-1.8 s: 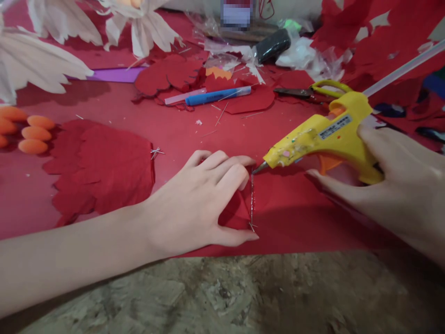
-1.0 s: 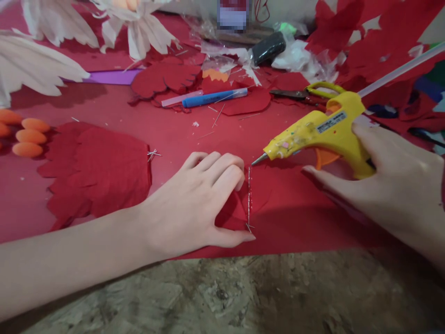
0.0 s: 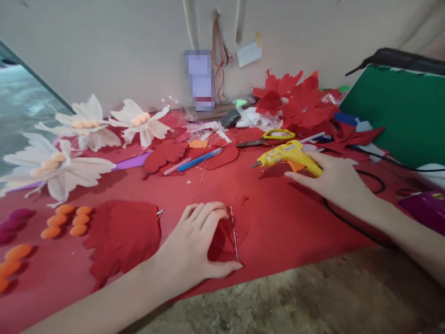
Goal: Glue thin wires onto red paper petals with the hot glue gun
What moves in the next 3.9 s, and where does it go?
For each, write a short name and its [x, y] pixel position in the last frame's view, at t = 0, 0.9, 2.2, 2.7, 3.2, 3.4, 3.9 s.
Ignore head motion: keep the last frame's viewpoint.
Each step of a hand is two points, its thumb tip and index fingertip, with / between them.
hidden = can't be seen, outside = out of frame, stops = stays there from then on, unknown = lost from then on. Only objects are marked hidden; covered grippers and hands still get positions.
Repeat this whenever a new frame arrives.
red paper petal with glued wire: [231, 232] [231, 233] [236, 233] [234, 231] [220, 234] [227, 229] [230, 199]
left hand: [238, 263]/[227, 222] [231, 289]/[239, 233] [226, 260]/[244, 230] [229, 271]/[248, 241] [225, 238]/[226, 212] [233, 240]/[235, 220] [222, 211]/[225, 208]
right hand: [285, 174]/[296, 159] [288, 167]/[300, 159] [258, 213]/[249, 217] [254, 227]/[250, 228] [248, 226]/[246, 227] [246, 224]/[246, 224] [224, 211]/[227, 199]

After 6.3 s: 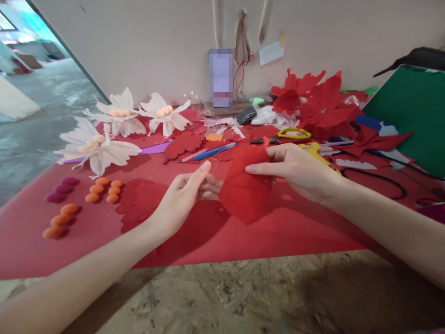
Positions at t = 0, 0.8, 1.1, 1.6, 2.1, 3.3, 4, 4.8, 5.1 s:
red paper petal with glued wire: [247, 182] [236, 185] [228, 195] [225, 211] [227, 212] [238, 228] [236, 229] [193, 218] [170, 215]
stack of wired red petals: [141, 204] [141, 204] [141, 204] [141, 204] [141, 204] [146, 216] [135, 215] [141, 190] [141, 190]
left hand: [219, 168]/[219, 192] [222, 177]/[222, 196] [223, 180]/[220, 197] [229, 190]/[234, 197] [232, 194]/[233, 199] [159, 198]/[161, 192] [142, 179]/[140, 169] [153, 172]/[161, 172] [145, 173]/[157, 175]
right hand: [243, 172]/[247, 175] [238, 174]/[242, 176] [236, 190]/[244, 192] [232, 200]/[237, 201] [235, 199]/[237, 198] [237, 209]/[242, 207] [236, 210]/[242, 207] [203, 198]/[204, 191] [206, 158]/[203, 158]

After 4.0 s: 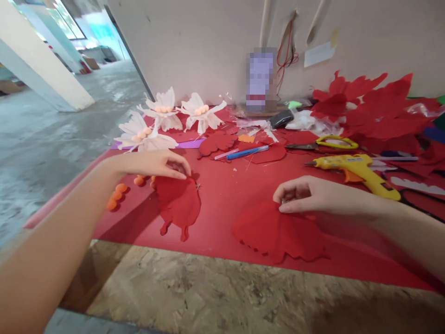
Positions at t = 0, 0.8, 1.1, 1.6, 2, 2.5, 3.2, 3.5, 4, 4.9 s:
red paper petal with glued wire: [277, 232] [233, 213] [205, 206] stops
stack of wired red petals: [177, 200] [188, 204] stops
red paper petal cutout: [268, 155] [268, 155] [268, 155] [268, 155] [260, 157] [261, 149] [278, 151] [273, 146] [299, 159] [265, 144]
red paper petal cutout: hidden hidden hidden hidden hidden hidden [278, 151] [273, 145] [299, 159] [266, 144]
left hand: [184, 169]/[183, 160] [195, 164]/[199, 165] [189, 164]/[196, 167] [212, 194]/[219, 201] [211, 194]/[219, 200] [211, 194]/[220, 201] [281, 159]/[274, 168] [275, 141]/[266, 153] [293, 156]/[286, 165] [258, 143]/[254, 148]
right hand: [275, 212]/[277, 211] [239, 195]/[239, 188] [241, 157]/[237, 156] [272, 158]/[272, 163] [269, 157]/[269, 164] [269, 142]/[261, 147] [299, 145]/[301, 165] [333, 126]/[311, 145] [316, 139]/[312, 161] [352, 137]/[349, 143]

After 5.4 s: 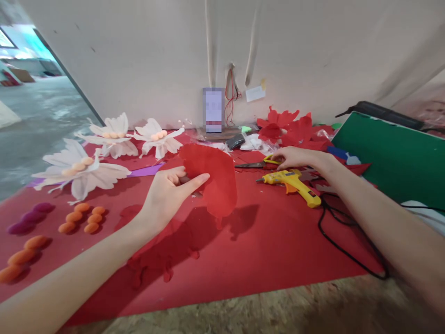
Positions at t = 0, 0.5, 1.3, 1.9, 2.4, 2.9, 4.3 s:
red paper petal cutout: [214, 176] [211, 174] [193, 159] [162, 145] [161, 145] [164, 145] [183, 158]
red paper petal cutout: [214, 176] [211, 174] [192, 159] [160, 145] [160, 145] [162, 146] [181, 159]
scissors with yellow and red handles: [266, 163] [266, 157] [266, 122] [215, 208] [207, 212] [208, 208] [211, 202]
left hand: [207, 178]/[205, 183] [206, 176]/[204, 179] [189, 158]/[183, 162] [159, 146]/[159, 144] [161, 145]/[158, 149] [161, 145]/[158, 149] [180, 152]/[173, 165]
right hand: [278, 168]/[271, 165] [281, 162]/[272, 155] [250, 129]/[252, 141] [228, 227]/[226, 256] [225, 231]/[239, 267] [229, 230]/[231, 262] [226, 224]/[215, 237]

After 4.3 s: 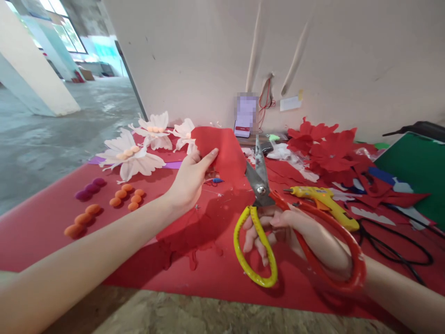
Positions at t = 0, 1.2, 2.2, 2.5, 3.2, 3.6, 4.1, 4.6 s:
red paper petal cutout: [222, 156] [231, 160] [236, 165] [241, 169] [228, 159] [222, 152] [230, 156] [229, 157]
red paper petal cutout: [222, 156] [231, 160] [237, 165] [241, 169] [231, 158] [226, 150] [236, 155] [238, 159]
scissors with yellow and red handles: [263, 199] [261, 200] [264, 197] [267, 195] [291, 156] [277, 162] [280, 163] [285, 164]
left hand: [223, 150]/[214, 160] [232, 157]/[223, 167] [237, 164]/[230, 170] [241, 169]/[235, 174] [230, 156]/[222, 163] [225, 150]/[216, 158] [234, 155]/[225, 161] [230, 153]/[227, 161]
right hand: [266, 224]/[250, 235] [252, 226]/[246, 236] [255, 220]/[251, 239] [260, 209]/[255, 234] [282, 157]/[298, 165] [277, 158]/[277, 156] [252, 169]/[244, 166] [253, 184]/[245, 176]

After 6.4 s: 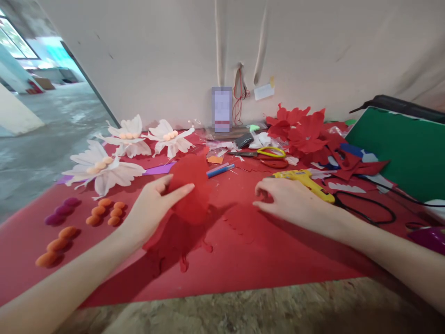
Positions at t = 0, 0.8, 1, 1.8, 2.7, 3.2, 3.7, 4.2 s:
red paper petal cutout: [191, 187] [194, 202] [201, 230] stops
blue pen: [220, 171] [220, 171] [206, 169] [215, 188] stops
thin wire: hidden hidden hidden hidden hidden hidden [228, 162] [206, 86]
left hand: [194, 188]/[188, 188] [205, 218]/[207, 215] [206, 220]/[207, 208] [198, 216]/[205, 218] stops
right hand: [259, 203]/[264, 202] [216, 175]/[216, 170] [221, 170]/[218, 170] [233, 166]/[236, 165] [231, 171]/[228, 165] [231, 160]/[230, 163] [233, 162]/[228, 163] [215, 122]/[213, 119]

